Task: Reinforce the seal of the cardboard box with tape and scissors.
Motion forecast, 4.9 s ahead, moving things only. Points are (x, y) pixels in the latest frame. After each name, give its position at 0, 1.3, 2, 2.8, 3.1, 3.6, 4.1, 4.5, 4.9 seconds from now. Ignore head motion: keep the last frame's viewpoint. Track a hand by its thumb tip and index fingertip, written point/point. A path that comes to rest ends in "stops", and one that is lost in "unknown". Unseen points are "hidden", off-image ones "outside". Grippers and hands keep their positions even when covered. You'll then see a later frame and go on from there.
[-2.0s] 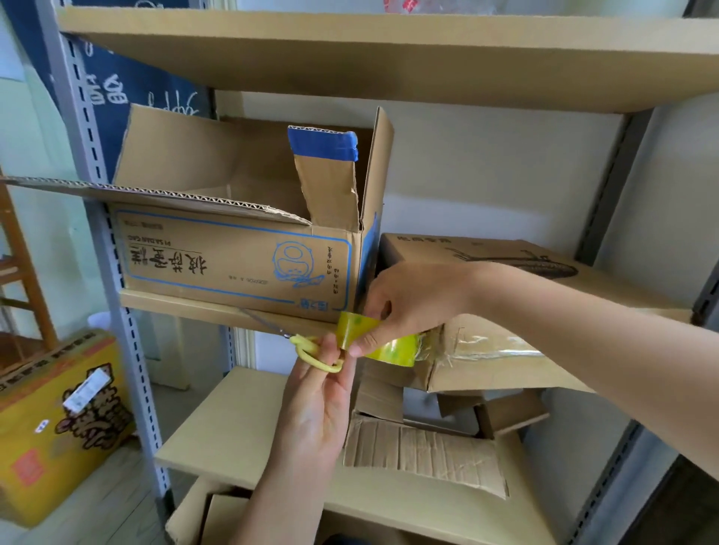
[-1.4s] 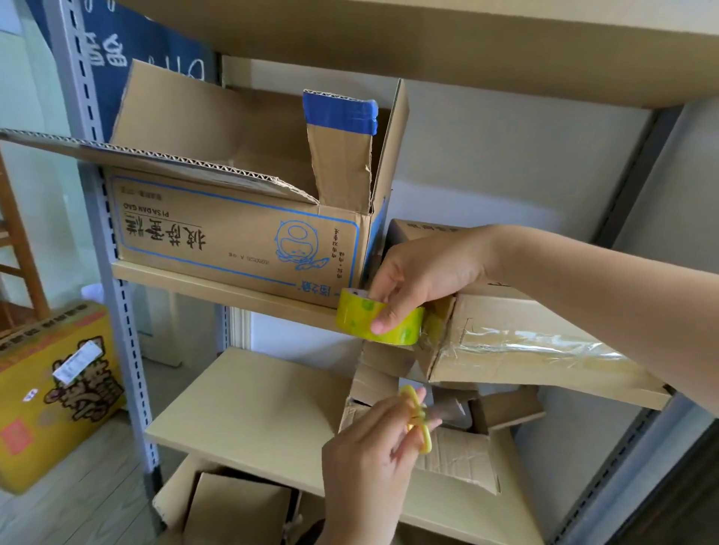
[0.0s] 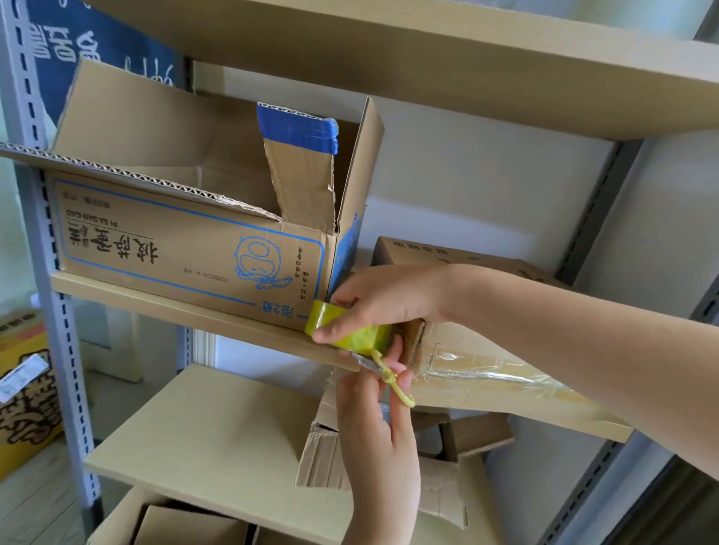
yellow-green roll of clear tape: (349, 328) (345, 301) (340, 303) (323, 270) (342, 296) (330, 380) (322, 453) (274, 429) (285, 437)
yellow-handled scissors: (382, 372) (339, 386) (361, 361) (276, 366) (249, 356) (235, 361) (320, 397) (334, 377) (323, 339)
left hand: (406, 375)/(404, 360) (361, 420)/(343, 415) (380, 374)/(370, 390) (327, 359)/(319, 340) (305, 348)/(301, 341) (269, 378)/(273, 377) (291, 409)/(294, 410) (296, 376)/(287, 374) (303, 368)/(291, 360)
right hand: (318, 341)/(341, 339) (343, 312)/(330, 308) (339, 314)/(328, 310) (320, 249)/(302, 261) (347, 280)/(321, 284) (347, 365)/(305, 365) (343, 447)/(313, 446) (312, 437)/(343, 404) (304, 363)/(298, 368)

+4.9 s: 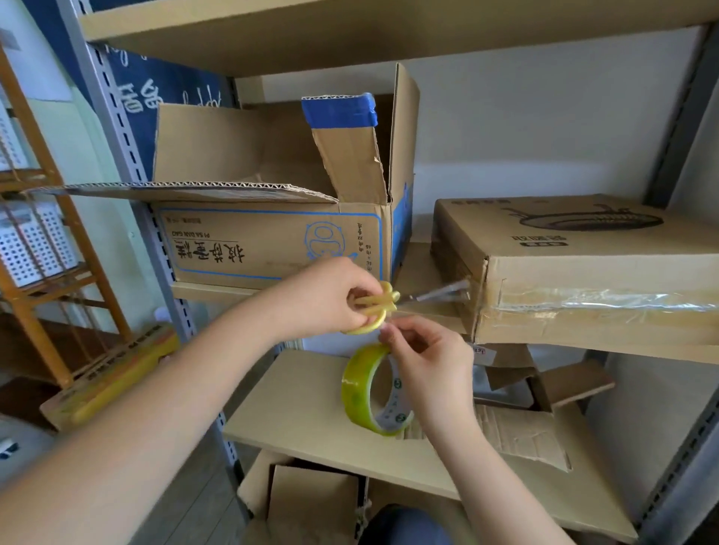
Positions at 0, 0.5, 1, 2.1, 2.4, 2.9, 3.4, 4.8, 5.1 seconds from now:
yellow-green roll of clear tape: (379, 389) (395, 354) (404, 343) (414, 360) stops
yellow-handled scissors: (397, 301) (349, 344) (367, 312) (376, 328) (461, 288) (694, 172) (656, 227) (437, 279) (433, 284)
flat cardboard box with heater picture: (579, 264) (579, 264) (579, 264) (599, 259) stops
left hand: (383, 328)/(371, 323) (388, 338)/(394, 364) (404, 324)/(409, 332) (406, 328)/(415, 366) (447, 313)/(458, 346) (507, 257)/(477, 215) (489, 271)/(475, 274) (417, 270)/(420, 284) (444, 258)/(437, 226)
right hand: (383, 324)/(379, 328) (396, 301)/(391, 306) (424, 288)/(413, 283) (458, 315)/(441, 286) (448, 297)/(434, 303) (673, 187)/(670, 210) (644, 233)/(631, 246) (646, 253)/(673, 228) (670, 298)/outside

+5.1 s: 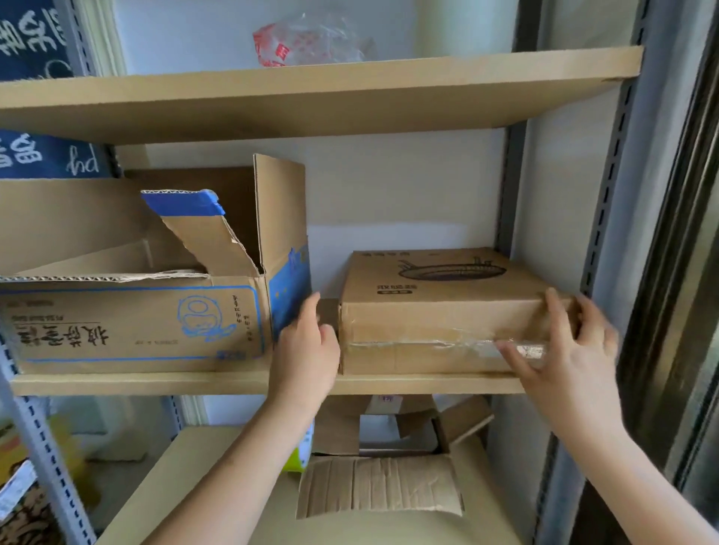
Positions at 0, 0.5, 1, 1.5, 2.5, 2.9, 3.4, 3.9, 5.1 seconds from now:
yellow-green roll of clear tape: (299, 446) (299, 446) (299, 446) (299, 446) (299, 446) (299, 446) (299, 446) (299, 446) (254, 441)
flat cardboard box with heater picture: (452, 309) (442, 313) (474, 276) (470, 303) (578, 356) (515, 319) (563, 234) (443, 321) (443, 321)
left hand: (322, 323)/(317, 291) (373, 321)/(334, 316) (321, 252)/(317, 269) (292, 158)/(231, 199) (548, 198)/(513, 142) (476, 211)/(341, 168) (454, 348)/(435, 233) (261, 372)/(241, 339) (269, 384)/(283, 389)
right hand: (503, 344)/(552, 294) (514, 327)/(591, 300) (619, 274)/(680, 205) (575, 330)/outside (592, 177)/(588, 126) (402, 388)/(507, 237) (700, 188)/(589, 186) (448, 384)/(446, 420) (298, 383)/(279, 410)

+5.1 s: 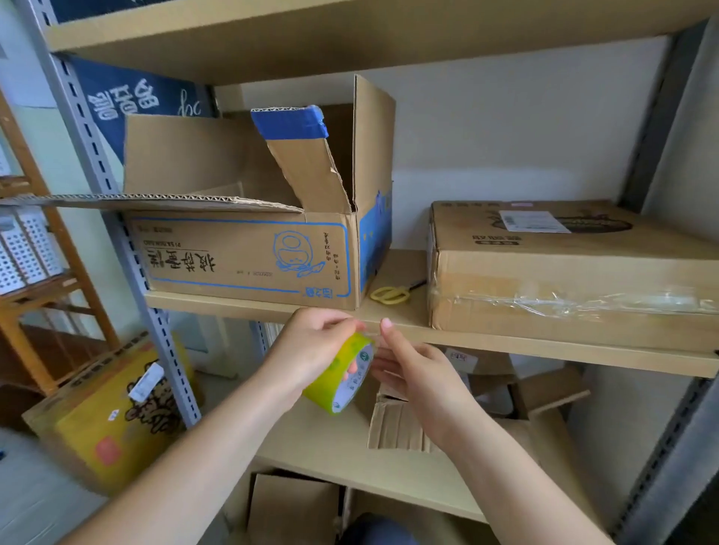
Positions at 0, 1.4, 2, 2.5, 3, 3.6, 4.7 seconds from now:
yellow-green roll of clear tape: (340, 372) (424, 380) (409, 339) (393, 329) (398, 308) (391, 313) (463, 304)
left hand: (355, 322)/(367, 329) (447, 391)/(458, 324) (434, 337)/(416, 350) (401, 338)/(379, 349) (440, 342)/(378, 332) (428, 337)/(383, 332) (489, 319)/(433, 329)
right hand: (383, 325)/(362, 349) (455, 341)/(460, 346) (510, 289)/(515, 301) (542, 302)/(541, 309) (621, 310)/(620, 312) (682, 319)/(682, 322) (702, 297)/(698, 296)

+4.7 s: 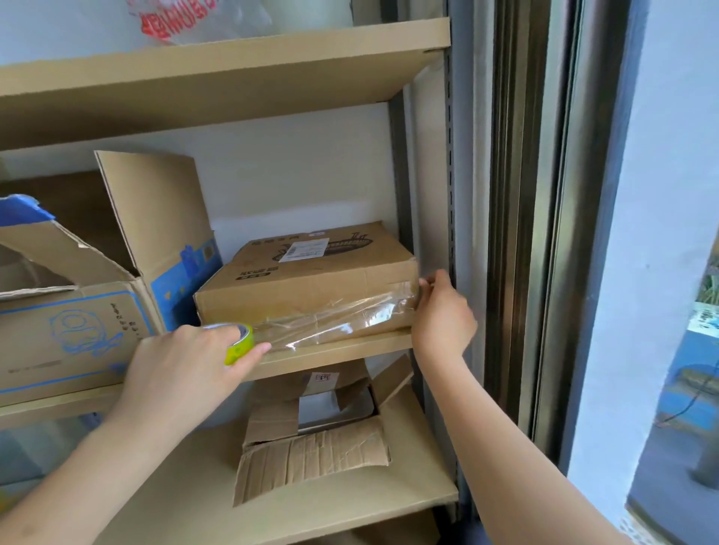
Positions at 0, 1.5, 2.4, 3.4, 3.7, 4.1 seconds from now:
yellow-green roll of clear tape: (225, 343) (169, 371) (164, 352) (129, 278) outside hidden
flat cardboard box with heater picture: (312, 287) (306, 288) (313, 309) (304, 251) (167, 99) hidden
left hand: (267, 346)/(222, 369) (208, 395)/(157, 396) (199, 358)/(155, 381) (156, 283)/(152, 292) outside unknown
right hand: (430, 283)/(430, 283) (350, 278)/(347, 266) (361, 301)/(358, 277) (304, 310)/(258, 184) (269, 165)/outside (244, 353)/(95, 146)

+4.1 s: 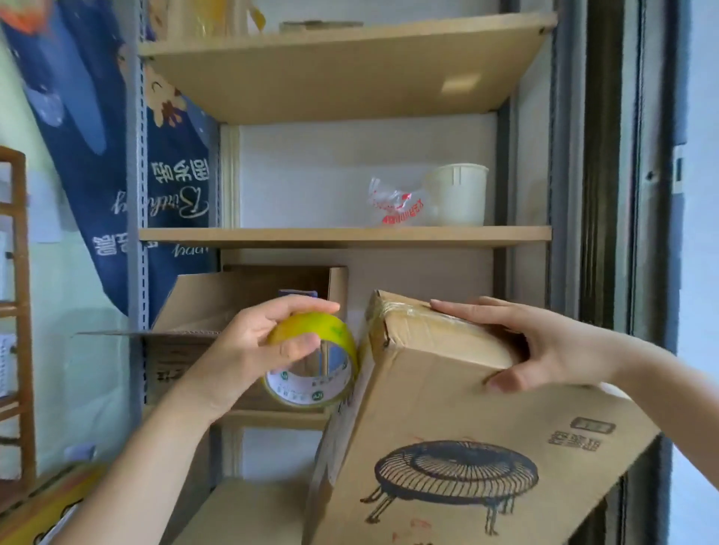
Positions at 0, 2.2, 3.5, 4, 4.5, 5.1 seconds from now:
yellow-green roll of clear tape: (310, 360) (262, 534) (260, 486) (426, 467) (309, 484) (220, 544)
flat cardboard box with heater picture: (466, 433) outside outside outside outside outside
left hand: (323, 340)/(338, 317) outside/(323, 507) (259, 477)/(265, 425) (403, 458)/(412, 430) (299, 453)/(358, 444) (227, 493)/(296, 477)
right hand: (484, 387)/(435, 308) (541, 543)/(511, 512) (347, 512)/(323, 428) (446, 475)/(421, 490) (471, 511)/(445, 498) (471, 527)/(446, 519)

